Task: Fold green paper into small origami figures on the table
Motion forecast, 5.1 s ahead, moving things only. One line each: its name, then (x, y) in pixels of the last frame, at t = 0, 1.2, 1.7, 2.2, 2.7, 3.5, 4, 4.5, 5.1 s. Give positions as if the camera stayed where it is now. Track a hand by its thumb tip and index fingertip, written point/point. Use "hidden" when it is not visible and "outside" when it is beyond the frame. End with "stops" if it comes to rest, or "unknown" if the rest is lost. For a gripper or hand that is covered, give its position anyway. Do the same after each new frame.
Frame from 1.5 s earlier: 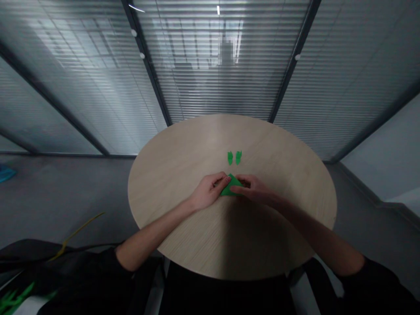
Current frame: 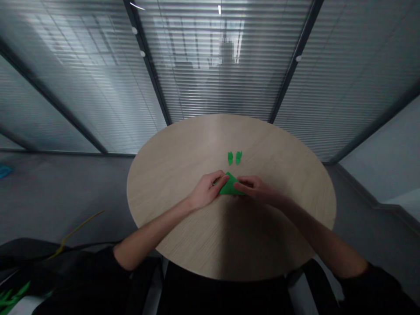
green origami paper sheet: (230, 186) (232, 187) (232, 184) (234, 182) (236, 181) (240, 179) (238, 181) (236, 184) (236, 184)
left hand: (228, 177)/(223, 188) (233, 180)/(227, 190) (234, 180)/(229, 188) (236, 189)/(233, 192) (233, 188)/(229, 191) (226, 184)/(223, 189) (231, 180)/(228, 183) (234, 182)/(230, 189) (233, 181)/(229, 189)
right hand: (233, 185)/(235, 193) (229, 184)/(233, 192) (230, 183)/(234, 192) (233, 182)/(236, 190) (236, 179)/(238, 187) (241, 177)/(245, 186) (238, 179)/(242, 188) (235, 183)/(238, 190) (236, 183)/(239, 191)

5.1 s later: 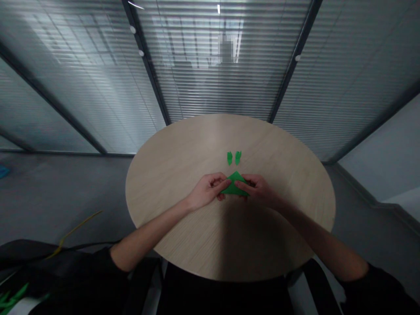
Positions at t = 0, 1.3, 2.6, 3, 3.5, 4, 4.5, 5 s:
left hand: (232, 182)/(228, 189) (232, 181)/(226, 190) (229, 182)/(222, 192) (225, 180)/(219, 190) (223, 178)/(217, 188) (226, 181)/(220, 191) (229, 183)/(222, 193) (234, 194)/(231, 197)
right hand: (235, 183)/(238, 191) (233, 182)/(237, 191) (229, 196)/(235, 201) (233, 193)/(239, 199) (251, 188)/(257, 192) (230, 190)/(231, 194) stops

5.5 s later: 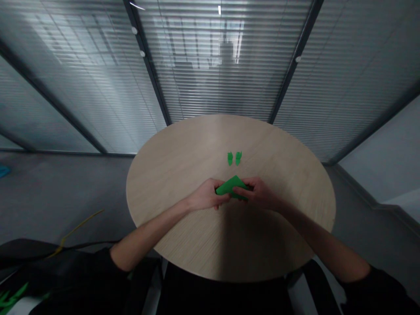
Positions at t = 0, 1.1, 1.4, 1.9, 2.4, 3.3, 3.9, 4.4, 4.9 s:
green origami paper sheet: (234, 186) (240, 182) (243, 179) (236, 183) (236, 183) (235, 182) (232, 180) (230, 179) (234, 183)
left hand: (231, 198)/(230, 200) (230, 187)/(227, 190) (224, 183)/(221, 188) (236, 186)/(231, 192) (235, 186)/(231, 192) (234, 192)/(231, 196) (230, 188)/(226, 192) (228, 187)/(224, 192) (232, 191)/(228, 194)
right hand: (232, 190)/(235, 196) (240, 183)/(245, 191) (243, 181)/(249, 189) (235, 187)/(238, 193) (234, 186)/(238, 194) (234, 196)/(238, 197) (245, 192)/(248, 193) (248, 186)/(246, 184) (239, 196)/(238, 195)

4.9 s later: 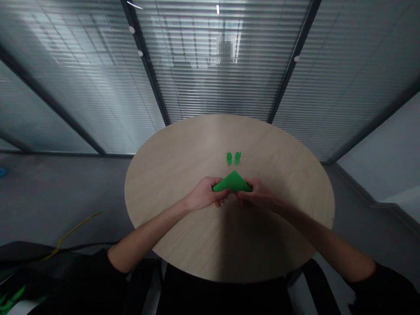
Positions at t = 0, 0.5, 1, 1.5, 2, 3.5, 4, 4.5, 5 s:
left hand: (231, 191)/(227, 194) (227, 188)/(222, 192) (229, 188)/(228, 178) (227, 185)/(225, 177) (230, 191)/(230, 191) (228, 182)/(224, 172) (227, 182)/(228, 178) (226, 180)/(227, 180) (222, 176)/(226, 174)
right hand: (238, 196)/(237, 195) (251, 190)/(252, 190) (232, 187)/(234, 191) (232, 186)/(235, 190) (234, 182)/(233, 188) (237, 182)/(239, 181) (238, 184)/(235, 183) (238, 182)/(237, 183) (244, 178)/(240, 175)

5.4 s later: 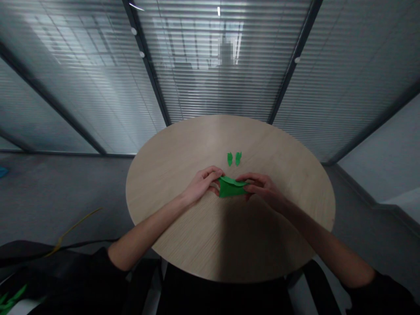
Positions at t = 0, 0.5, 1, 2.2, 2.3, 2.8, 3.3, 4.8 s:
green origami paper sheet: (232, 187) (234, 192) (239, 181) (230, 188) (230, 189) (231, 188) (230, 187) (227, 182)
left hand: (223, 174)/(224, 177) (229, 188)/(232, 176) (235, 189)/(228, 177) (231, 181)/(232, 183) (231, 182)/(232, 183) (231, 179)/(231, 184) (230, 178)/(231, 183) (225, 173)/(225, 178)
right hand: (243, 188)/(238, 181) (243, 177)/(232, 184) (237, 183)/(236, 179) (236, 182)/(236, 183) (235, 182)/(236, 184) (235, 184)/(235, 185) (235, 183)/(236, 185) (238, 182)/(240, 187)

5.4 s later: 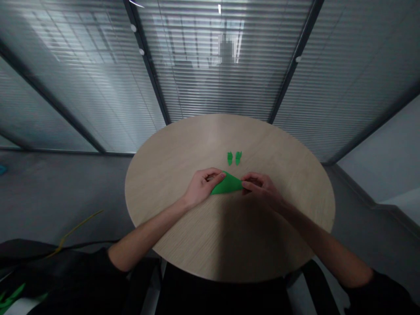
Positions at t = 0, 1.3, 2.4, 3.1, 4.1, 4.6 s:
green origami paper sheet: (227, 183) (233, 190) (238, 184) (242, 182) (234, 189) (234, 190)
left hand: (227, 175)/(227, 181) (232, 182)/(233, 185) (235, 189)/(229, 196) (222, 185)/(224, 191) (233, 181)/(230, 189) (231, 182)/(227, 190)
right hand: (240, 183)/(241, 186) (234, 182)/(238, 191) (239, 177)/(244, 186) (245, 173)/(250, 183) (234, 181)/(238, 189) (233, 182)/(237, 190)

